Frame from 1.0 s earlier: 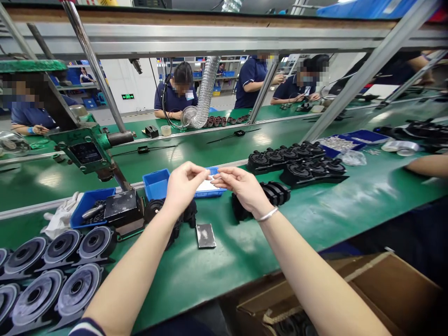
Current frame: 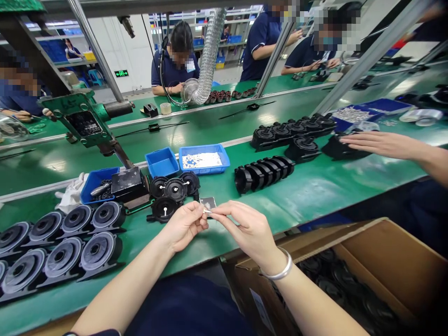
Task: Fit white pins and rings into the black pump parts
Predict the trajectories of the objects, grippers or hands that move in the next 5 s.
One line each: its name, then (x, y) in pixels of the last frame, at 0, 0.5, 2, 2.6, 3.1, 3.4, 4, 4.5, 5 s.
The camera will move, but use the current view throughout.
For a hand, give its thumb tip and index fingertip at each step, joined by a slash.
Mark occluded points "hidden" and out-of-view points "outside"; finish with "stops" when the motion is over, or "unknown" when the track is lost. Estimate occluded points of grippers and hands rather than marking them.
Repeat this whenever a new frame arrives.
white plastic pin: (208, 213) (209, 213) (242, 221) (223, 211) (214, 211) (218, 211) (214, 215) (215, 215) (211, 214)
black round pump part: (242, 180) (242, 180) (233, 210) (216, 208) (212, 209) (209, 211) stops
left hand: (206, 206)/(202, 214) (207, 207)/(203, 216) (226, 222)/(231, 197) (218, 212)/(214, 199) (216, 213)/(211, 200) (214, 214)/(208, 203) (212, 215)/(209, 201) (211, 216)/(215, 201) (205, 218)/(212, 200)
right hand: (215, 216)/(211, 216) (223, 223)/(210, 211) (248, 225)/(246, 226) (230, 215)/(227, 219) (221, 217)/(219, 222) (224, 216)/(221, 220) (220, 220)/(218, 221) (221, 220)/(220, 226) (217, 218)/(214, 221)

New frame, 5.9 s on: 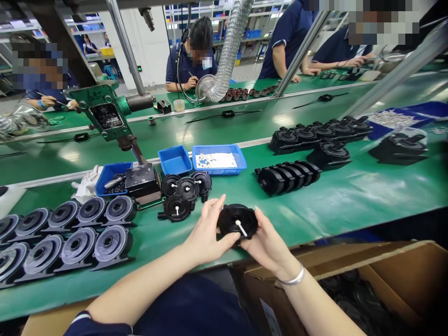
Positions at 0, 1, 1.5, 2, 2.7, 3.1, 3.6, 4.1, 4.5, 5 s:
white plastic pin: (241, 228) (209, 204) (196, 194) (190, 201) (188, 207) (188, 207) (199, 206) hidden hidden hidden
black round pump part: (237, 223) (235, 210) (201, 197) (193, 203) (190, 208) (190, 208) (197, 209) (258, 157) (263, 149) (256, 158)
black round pump part: (187, 189) (187, 189) (187, 189) (187, 189) (187, 189) (187, 190) (196, 187) (244, 142) (257, 142) (250, 145)
black round pump part: (202, 183) (202, 183) (202, 183) (202, 183) (202, 183) hidden hidden hidden hidden (270, 148)
black round pump part: (176, 208) (176, 208) (176, 208) (176, 208) (176, 208) (176, 208) (173, 202) (168, 206) (163, 209) (158, 213)
left hand: (235, 233)/(224, 197) (234, 228)/(220, 196) (235, 231)/(226, 206) (235, 230)/(233, 209) (233, 226)/(230, 200) (226, 258)/(235, 230) (184, 218)/(181, 195) (176, 218)/(178, 194) (164, 218)/(176, 197) (171, 214)/(187, 200)
right hand: (251, 207)/(227, 211) (230, 219)/(228, 200) (212, 180)/(207, 185) (204, 197)/(198, 189) (210, 182)/(210, 175) (190, 209)/(189, 178) (193, 204)/(192, 191) (251, 152)/(252, 147) (258, 146)/(264, 146) (269, 142)/(270, 137)

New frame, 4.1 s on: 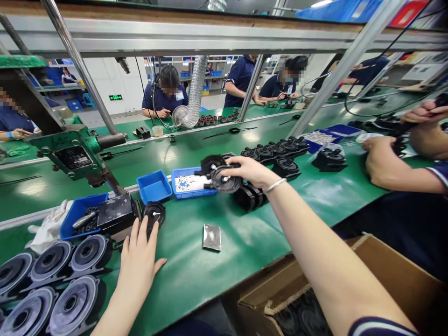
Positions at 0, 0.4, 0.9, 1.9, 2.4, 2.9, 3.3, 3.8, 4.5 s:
black round pump part: (226, 179) (232, 169) (229, 177) (229, 177) (229, 177) (229, 177) (229, 177) (229, 177) hidden
black round pump part: (213, 167) (226, 163) (220, 166) (220, 166) (220, 166) (220, 166) (220, 166) (220, 166) hidden
black round pump part: (155, 214) (155, 214) (155, 214) (169, 231) (245, 161) (237, 166) (250, 162) (242, 167) hidden
black round pump part: (147, 238) (142, 243) (136, 248) (150, 251) (155, 255) (156, 254) (157, 259) (165, 254) (223, 169)
left hand: (156, 252)/(156, 223) (142, 254)/(155, 226) (150, 247)/(167, 228) (148, 272)/(159, 246) (146, 277)/(168, 250) (151, 274)/(163, 239) (154, 280)/(163, 237) (168, 262)/(168, 229) (207, 204)/(201, 192)
right hand: (220, 175)/(221, 170) (228, 167)/(233, 166) (235, 163)/(236, 158) (170, 224)/(166, 219) (244, 155)/(243, 153) (235, 159)/(231, 159) (249, 155)/(243, 154) (240, 153)/(237, 153) (222, 170)/(221, 164)

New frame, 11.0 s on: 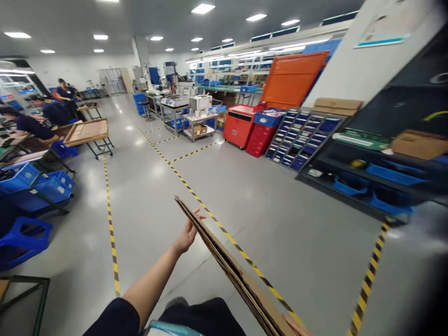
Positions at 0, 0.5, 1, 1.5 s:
flattened brown cardboard: (234, 275) (237, 169) (237, 132) (228, 114)
left hand: (199, 227)/(200, 211) (207, 161)/(201, 155) (215, 108)/(211, 108) (211, 101)/(207, 101)

